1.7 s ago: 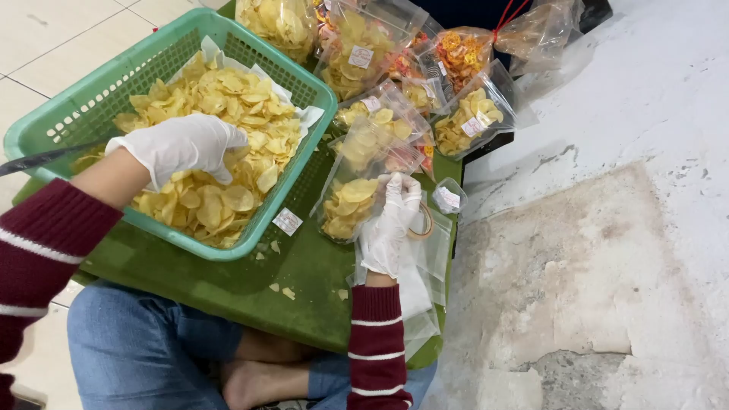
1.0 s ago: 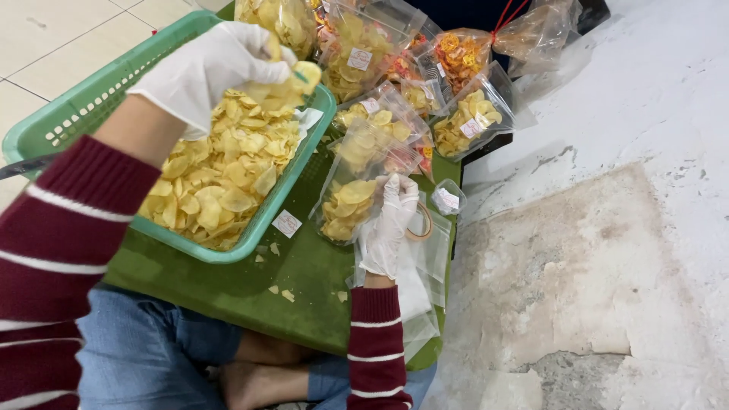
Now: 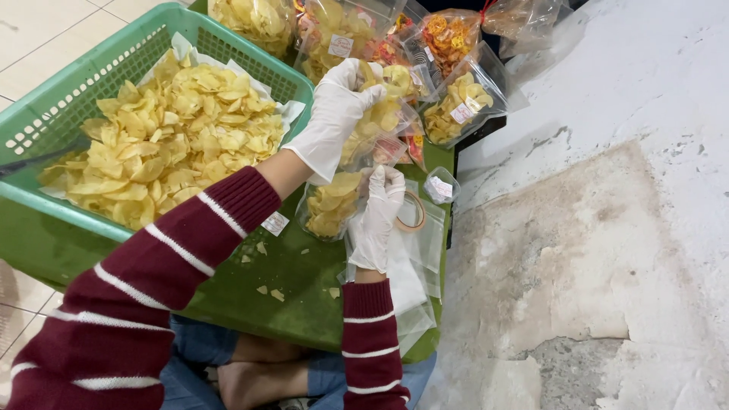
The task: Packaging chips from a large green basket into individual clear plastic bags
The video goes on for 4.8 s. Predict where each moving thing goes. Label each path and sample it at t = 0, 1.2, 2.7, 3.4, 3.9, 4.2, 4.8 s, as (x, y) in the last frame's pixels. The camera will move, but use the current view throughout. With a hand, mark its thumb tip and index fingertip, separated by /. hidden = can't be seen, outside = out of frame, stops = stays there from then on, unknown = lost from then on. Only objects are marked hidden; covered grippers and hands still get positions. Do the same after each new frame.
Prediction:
handful of yellow chips: (386, 85) (383, 109) (382, 118) (380, 121) (374, 133) (376, 144) (367, 147)
left hand: (382, 89)/(374, 84) (386, 111)/(383, 90) (391, 134)/(386, 112) (387, 126)/(380, 102) (381, 161)/(405, 110) (355, 153)/(354, 110) (336, 142)/(348, 135)
right hand: (380, 169)/(378, 172) (375, 142)/(389, 140) (383, 123)/(415, 93) (374, 118)/(387, 107) (381, 122)/(390, 116) (380, 130)/(390, 125) (375, 134)/(382, 126)

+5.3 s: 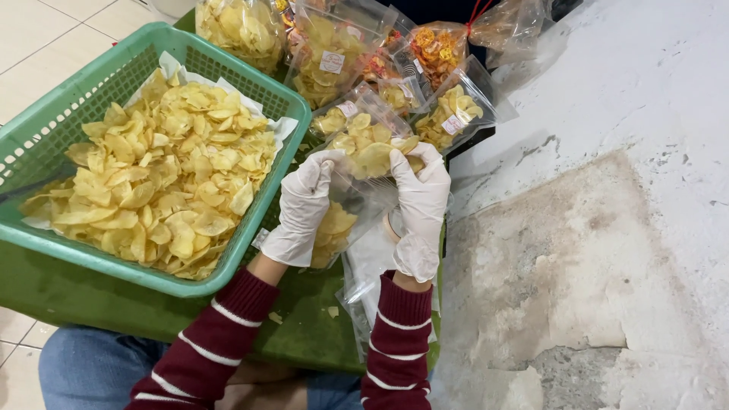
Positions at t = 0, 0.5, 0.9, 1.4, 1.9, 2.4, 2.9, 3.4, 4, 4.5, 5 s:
clear plastic bag partly filled with chips: (342, 214) (342, 214) (339, 212) (337, 210) (335, 213) (337, 214) (335, 212) (335, 212) (338, 214) (340, 208) (342, 186)
handful of yellow chips: (374, 158) (364, 172) (360, 167) (356, 166) hidden hidden hidden hidden hidden hidden hidden
left hand: (329, 160)/(340, 155) (330, 157)/(338, 158) (327, 156)/(336, 155) (326, 155)/(335, 151) (334, 159)/(342, 153) (342, 161)/(350, 155) (345, 164)/(354, 162) (355, 168)/(360, 162) (349, 172)/(355, 166) (372, 186)/(370, 151) (318, 153)/(330, 127)
right hand: (390, 147)/(402, 141) (365, 167)/(373, 151) (367, 162)/(377, 137) (368, 154)/(382, 139) (358, 158)/(354, 145) (341, 180)/(347, 142) (356, 166)/(366, 134) (356, 166)/(356, 135) (354, 175)/(357, 147) (374, 157)/(372, 130) (365, 174)/(376, 137)

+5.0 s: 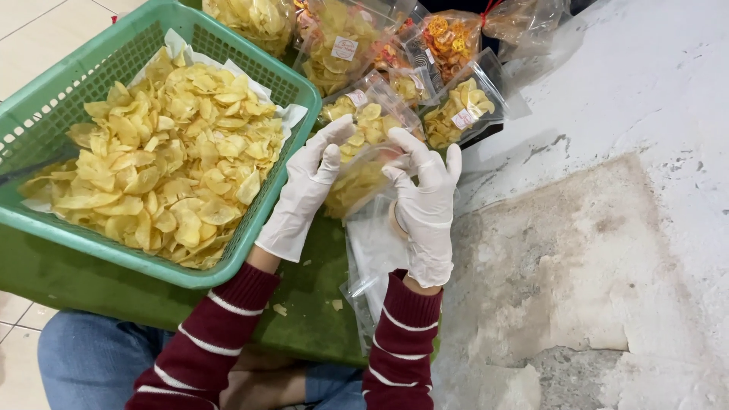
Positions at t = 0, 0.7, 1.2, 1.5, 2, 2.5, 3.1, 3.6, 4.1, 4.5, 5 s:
clear plastic bag partly filled with chips: (358, 180) (353, 167) (340, 201) (346, 178) (341, 184) (364, 168) (342, 184) (348, 185) (342, 179) (338, 181) (335, 184)
left hand: (336, 145)/(348, 119) (316, 138)/(339, 113) (306, 137)/(339, 113) (305, 134)/(340, 112) (296, 135)/(333, 110) (303, 145)/(324, 110) (330, 139)/(339, 127) (347, 151)/(353, 151) (336, 140)/(300, 99) (316, 139)/(288, 52) (215, 223)/(256, 154)
right hand: (381, 169)/(396, 131) (367, 167)/(384, 131) (367, 180)/(374, 168) (370, 177)/(384, 151) (368, 173)/(379, 161) (417, 146)/(427, 146) (377, 195)/(465, 112) (367, 180)/(372, 175) (373, 176)/(374, 174) (383, 175)/(380, 177) (374, 175)/(372, 179)

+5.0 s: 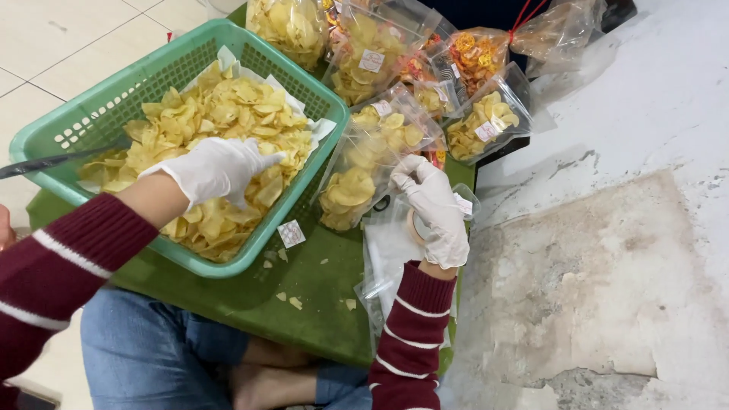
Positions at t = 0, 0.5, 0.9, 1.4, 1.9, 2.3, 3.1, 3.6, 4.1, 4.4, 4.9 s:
handful of yellow chips: hidden hidden hidden hidden (311, 81) (414, 118) (385, 143) (371, 146) hidden hidden hidden
left hand: (241, 216)/(283, 154) (246, 225)/(286, 183) (258, 211)/(270, 190) (261, 197)/(279, 173) (312, 83)/(327, 53) (403, 113)/(431, 92) (375, 126)/(408, 133) (393, 135)/(404, 119) (368, 148)/(384, 96) (350, 146)/(347, 142) (361, 165)/(361, 156)
right hand: (392, 176)/(389, 180) (391, 176)/(388, 180) (391, 176)/(387, 181) (391, 174)/(388, 182) (396, 174)/(394, 184) (399, 179)/(393, 181) (387, 176)/(387, 169) (387, 175)/(385, 172) (403, 171)/(401, 176) (386, 170)/(390, 156) (388, 167)/(387, 174)

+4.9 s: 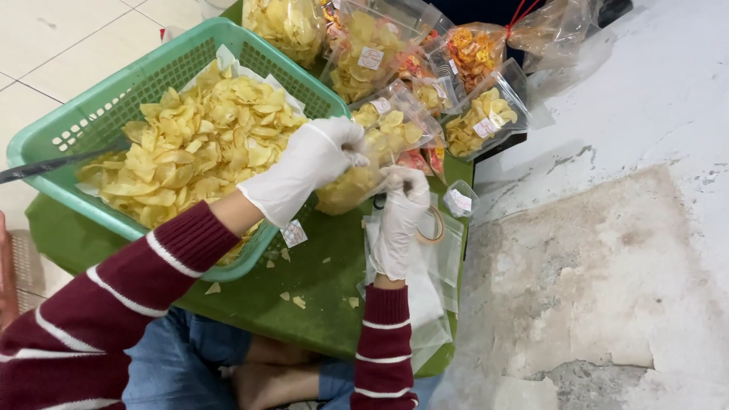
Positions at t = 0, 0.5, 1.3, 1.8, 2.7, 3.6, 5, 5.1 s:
clear plastic bag partly filled with chips: (351, 182) (352, 182) (358, 181) (357, 188) (363, 194) (364, 182) (358, 188) (358, 189)
handful of yellow chips: hidden hidden (246, 187) (417, 119) (408, 160) (353, 92) hidden hidden
left hand: (362, 162)/(362, 154) (284, 160)/(293, 140) (236, 206)/(256, 177) (391, 133)/(410, 106) (405, 176)/(409, 135) (348, 93)/(352, 72) (389, 144)/(395, 134) (398, 148)/(398, 138)
right hand: (389, 165)/(389, 171) (399, 173)/(396, 178) (401, 170)/(397, 178) (404, 176)/(395, 182) (405, 165)/(405, 163) (409, 175)/(400, 181) (400, 173)/(395, 177) (400, 172)/(396, 175)

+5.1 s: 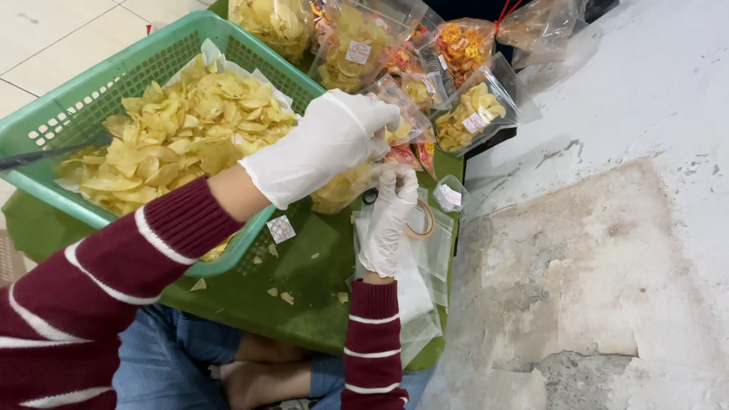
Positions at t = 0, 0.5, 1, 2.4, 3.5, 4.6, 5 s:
clear plastic bag partly filled with chips: (343, 181) (341, 176) (341, 175) (340, 206) (331, 204) (342, 201) (344, 202)
left hand: (382, 139)/(382, 129) (249, 165)/(260, 136) (254, 129)/(248, 132) (362, 171)/(359, 169) (349, 187)/(344, 154) (347, 158)/(351, 149) (350, 165)/(357, 159)
right hand: (385, 163)/(381, 166) (384, 165)/(379, 171) (382, 162)/(379, 168) (377, 181)/(376, 193) (367, 166)/(366, 152) (370, 168)/(419, 150) (374, 128)/(378, 128)

